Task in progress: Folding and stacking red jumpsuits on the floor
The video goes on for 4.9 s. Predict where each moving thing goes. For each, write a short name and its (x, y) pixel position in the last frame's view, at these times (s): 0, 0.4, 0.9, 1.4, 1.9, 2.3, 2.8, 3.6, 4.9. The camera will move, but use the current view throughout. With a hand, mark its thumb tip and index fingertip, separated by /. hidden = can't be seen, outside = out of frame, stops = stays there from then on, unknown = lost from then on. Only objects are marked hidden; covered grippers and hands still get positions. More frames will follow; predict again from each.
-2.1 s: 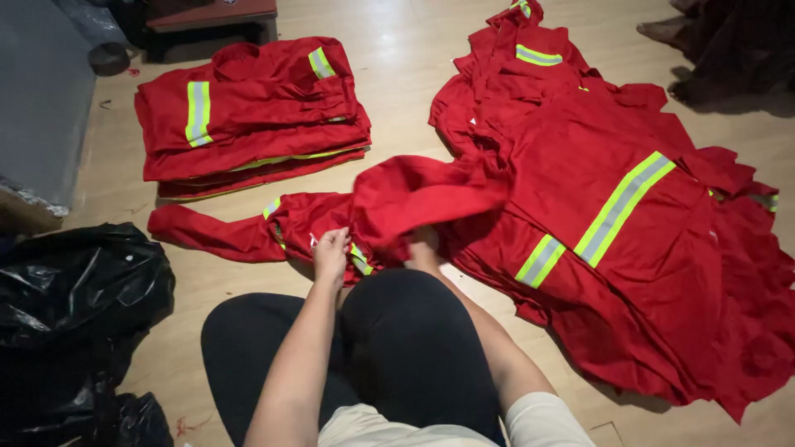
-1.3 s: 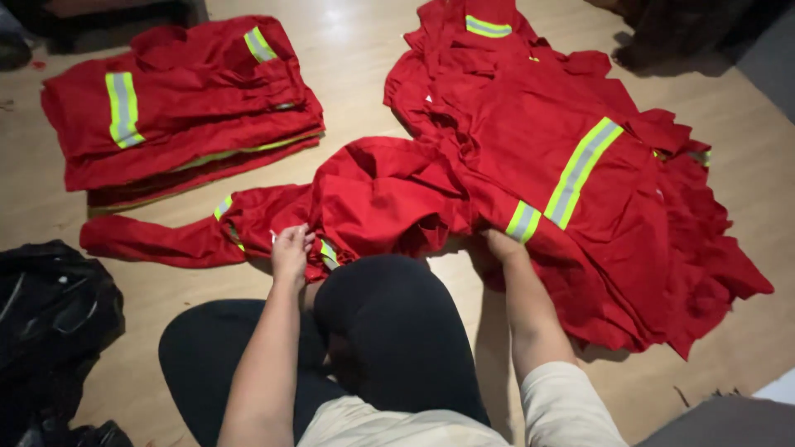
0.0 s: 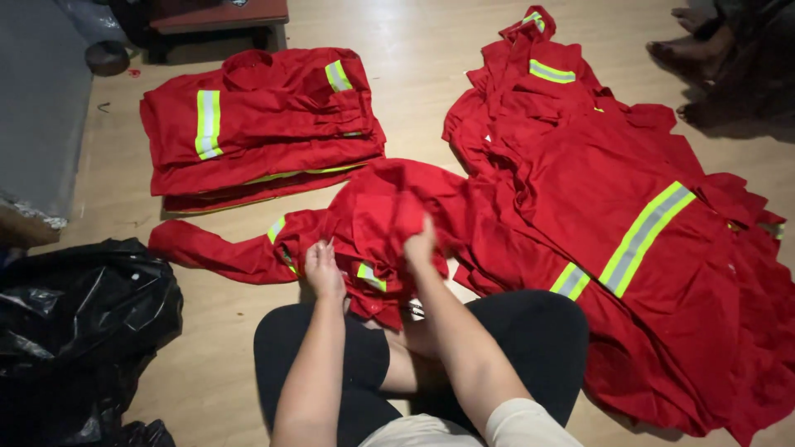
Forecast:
red jumpsuit with reflective stripes: (370, 236) (322, 241) (318, 242) (322, 238) (325, 232) (326, 233) (330, 234) (326, 240) (324, 237)
black thread snips: (416, 309) (416, 309) (403, 294) (386, 275) (390, 271) (393, 269) (422, 248) (437, 277) (436, 287)
left hand: (319, 244)/(323, 242) (340, 246)/(342, 247) (327, 260)/(332, 260) (364, 253)/(365, 256) (373, 252)/(376, 254) (376, 253)/(377, 253) (391, 265)/(395, 267) (326, 252)/(327, 245) (347, 254)/(341, 250)
right hand: (425, 214)/(418, 210) (401, 241)/(412, 238) (406, 308)/(409, 309) (386, 283)/(384, 289) (395, 269)/(385, 277) (394, 259)/(390, 278) (424, 242)/(420, 256) (438, 281)/(446, 276) (407, 247)/(411, 241)

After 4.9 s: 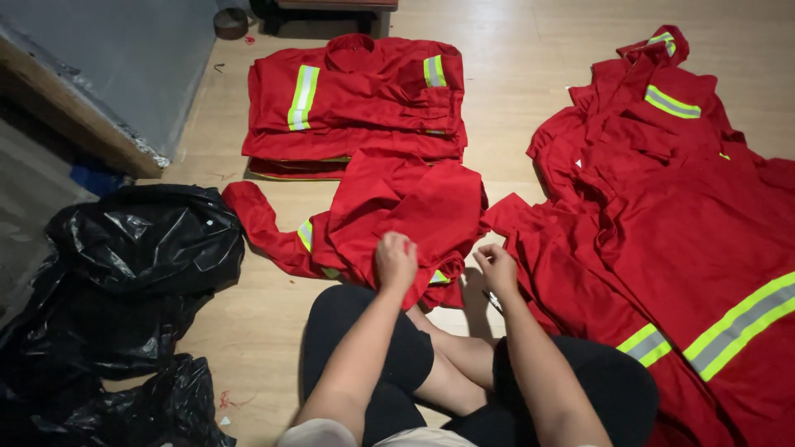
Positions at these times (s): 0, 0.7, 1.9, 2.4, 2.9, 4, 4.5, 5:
left hand: (413, 245)/(408, 241) (379, 217)/(378, 215) (372, 222)/(373, 219) (322, 221)/(322, 221) (404, 225)/(405, 225) (409, 229)/(405, 229) (430, 245)/(425, 250) (376, 232)/(340, 245)
right hand: (473, 254)/(478, 249) (464, 257)/(464, 256) (463, 261)/(464, 259) (464, 259)/(465, 257) (456, 271)/(453, 244) (448, 281)/(449, 275) (452, 284)/(451, 276) (469, 282)/(468, 278)

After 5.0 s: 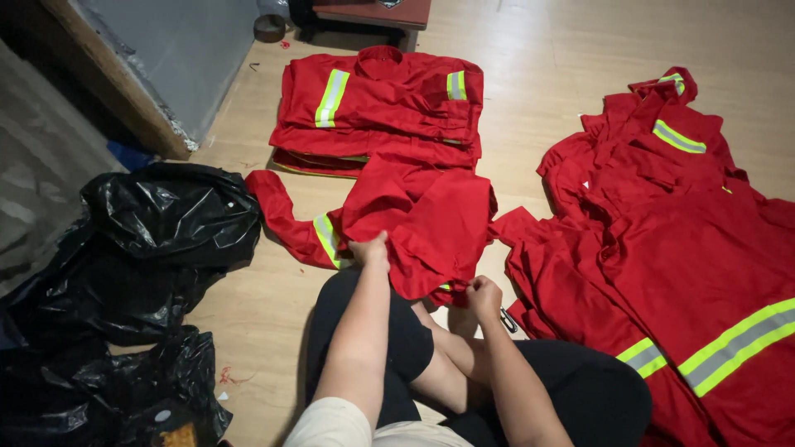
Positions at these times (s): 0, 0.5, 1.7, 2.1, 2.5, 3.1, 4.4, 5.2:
red jumpsuit with reflective stripes: (407, 228) (442, 230) (451, 240) (443, 238) (439, 235) (445, 242) (454, 250) (443, 248)
left hand: (385, 229)/(348, 239) (441, 248)/(435, 230) (438, 246)/(433, 246) (405, 231)/(398, 227) (450, 283)/(457, 275) (491, 254)/(488, 232) (490, 315)/(491, 302) (406, 239)/(410, 217)
right hand: (469, 286)/(468, 283) (477, 263)/(476, 259) (507, 256)/(503, 262) (469, 274)/(484, 254) (452, 289)/(459, 249) (422, 320)/(424, 315) (555, 258)/(581, 242) (461, 282)/(462, 261)

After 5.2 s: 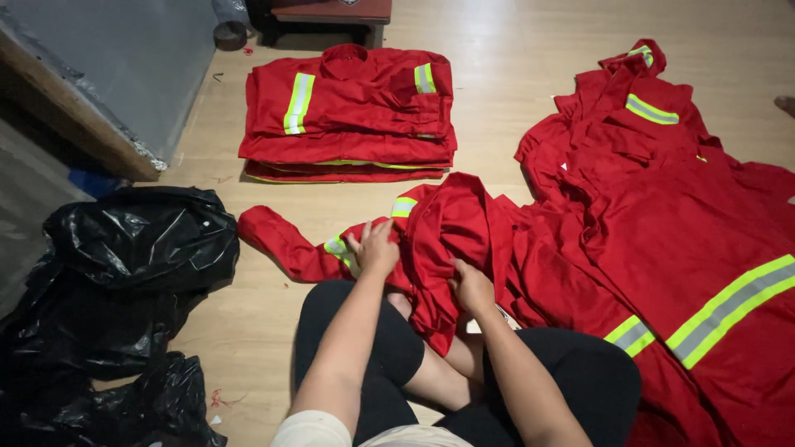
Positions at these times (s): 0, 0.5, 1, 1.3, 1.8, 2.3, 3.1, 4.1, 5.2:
red jumpsuit with reflective stripes: (429, 248) (428, 248) (432, 250) (428, 250) (428, 250) (436, 245) (439, 244) (432, 246) (460, 230)
black thread snips: hidden hidden hidden hidden hidden (499, 252) (465, 267) hidden hidden
left hand: (390, 243)/(392, 220) (396, 231)/(395, 231) (380, 223)/(383, 222) (352, 229)/(355, 224) (353, 227)/(355, 226) (448, 269)/(450, 266) (447, 266)/(450, 266) (396, 240)/(374, 222) (375, 234)/(366, 215)
right hand: (450, 281)/(449, 260) (450, 276)/(451, 255) (523, 256)/(526, 251) (500, 290)/(504, 293) (501, 289)/(504, 288) (499, 263)/(496, 246) (467, 275)/(467, 260) (490, 239)/(490, 242) (565, 259)/(562, 251)

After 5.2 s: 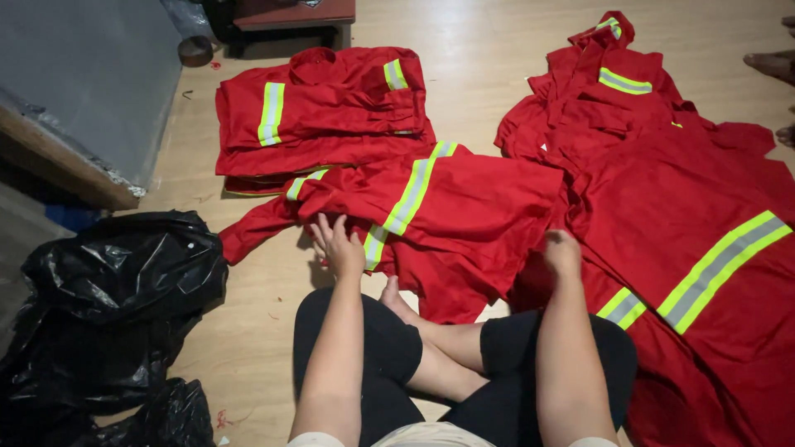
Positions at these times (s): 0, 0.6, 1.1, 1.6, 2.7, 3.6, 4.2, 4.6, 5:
red jumpsuit with reflective stripes: (441, 221) (443, 224) (461, 226) (456, 217) (429, 211) (439, 217) stops
black thread snips: hidden (515, 258) (619, 255) hidden hidden (407, 188) (421, 183) (434, 178) (433, 192)
left hand: (356, 236)/(344, 217) (380, 243)/(373, 232) (335, 230)/(322, 235) (361, 230)/(351, 229) (374, 239)/(367, 248) (377, 251)/(367, 256) (345, 220)/(348, 228) (387, 247)/(337, 220) (388, 226)/(347, 201)
right hand: (549, 239)/(546, 231) (502, 271)/(509, 268) (614, 250)/(616, 241) (468, 236)/(457, 224) (388, 184)/(389, 197) (402, 201)/(403, 207) (397, 237)/(403, 211) (422, 191)/(425, 189) (437, 196)/(433, 193)

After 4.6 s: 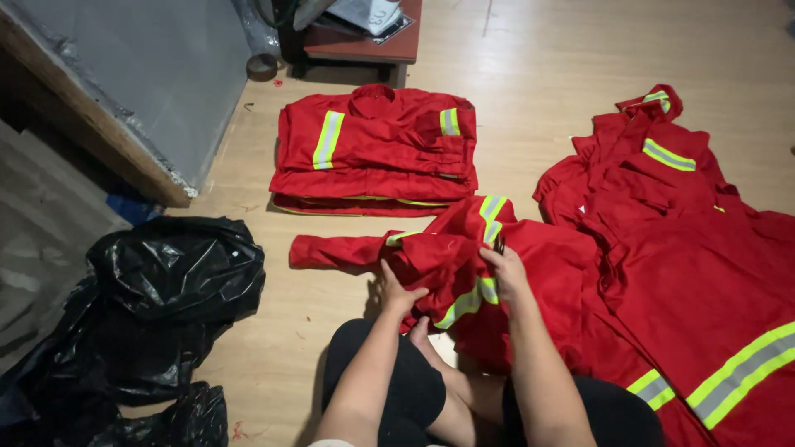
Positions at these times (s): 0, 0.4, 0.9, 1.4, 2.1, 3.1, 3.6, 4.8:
red jumpsuit with reflective stripes: (484, 279) (492, 279) (481, 276) (478, 281) (484, 283) (526, 285) (470, 273) (465, 285)
black thread snips: (499, 245) (500, 262) (385, 261) (333, 296) stops
left hand: (428, 292)/(382, 257) (436, 275)/(400, 244) (398, 263)/(392, 267) (393, 281)/(391, 288) (413, 192)/(401, 184) (472, 293)/(465, 281) (397, 267)/(397, 261) (399, 263)/(388, 245)
right hand: (476, 247)/(478, 245) (494, 258)/(487, 252) (417, 279)/(427, 240) (474, 247)/(478, 242) (501, 280)/(517, 267) (581, 296)/(600, 309) (538, 301)/(548, 300) (563, 285)/(559, 286)

